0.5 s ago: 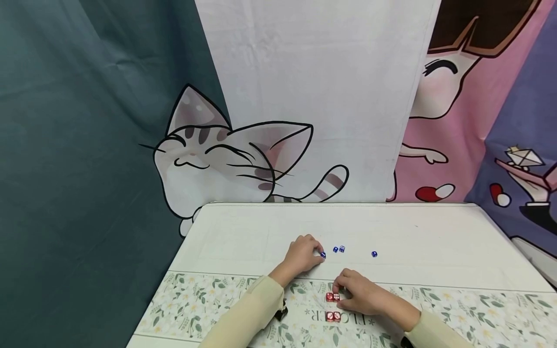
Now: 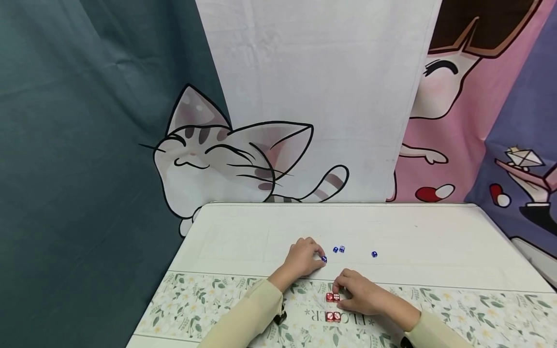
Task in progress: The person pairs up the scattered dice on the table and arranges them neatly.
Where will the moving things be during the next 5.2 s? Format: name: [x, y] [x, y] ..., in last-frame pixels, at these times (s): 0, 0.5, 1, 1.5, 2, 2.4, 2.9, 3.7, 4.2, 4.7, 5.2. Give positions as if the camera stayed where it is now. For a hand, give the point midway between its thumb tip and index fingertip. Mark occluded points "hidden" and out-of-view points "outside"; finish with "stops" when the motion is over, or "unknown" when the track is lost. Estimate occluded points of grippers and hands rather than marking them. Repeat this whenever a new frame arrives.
small blue die: [324, 259] [326, 266] [327, 272] [327, 277] [328, 282] stops
small blue die: [342, 249] [342, 249] [342, 249] [342, 249] [342, 249] [342, 249] [342, 249] [342, 249] [342, 249] [343, 255] [343, 264]
left hand: [324, 263] [327, 270] [327, 276] [328, 281] [328, 286] stops
right hand: [337, 302] [337, 302] [337, 302] [336, 302] [337, 302] [336, 303] [341, 271] [343, 252] [343, 253] [344, 259] [344, 268]

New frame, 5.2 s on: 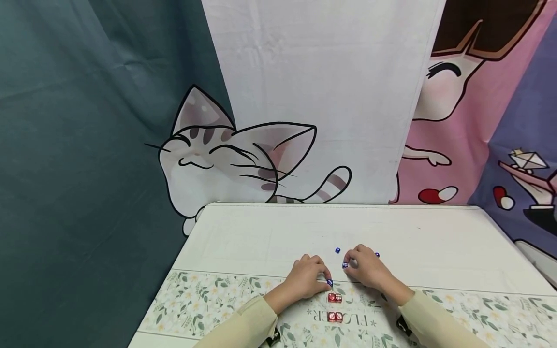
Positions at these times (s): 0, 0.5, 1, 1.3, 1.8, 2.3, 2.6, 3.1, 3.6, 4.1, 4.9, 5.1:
small blue die: [345, 265] [343, 273] [341, 279] [340, 281] stops
right hand: [346, 269] [344, 277] [342, 283] [340, 285] [338, 286] [337, 287] [337, 286] [346, 271] [365, 256] [374, 256] [377, 260] [377, 261]

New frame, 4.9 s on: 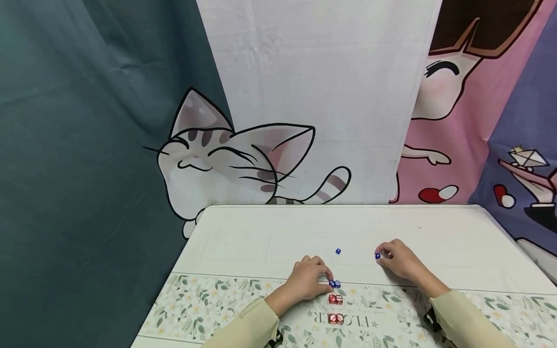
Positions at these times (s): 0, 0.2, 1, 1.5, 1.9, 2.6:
small blue die: [378, 256] [377, 257] [356, 265] [343, 271] [337, 273] [338, 273]
left hand: [333, 287] [334, 287] [333, 287] [333, 288] [330, 262] [339, 252]
right hand: [378, 260] [377, 261] [357, 269] [343, 274] [338, 276] [338, 276]

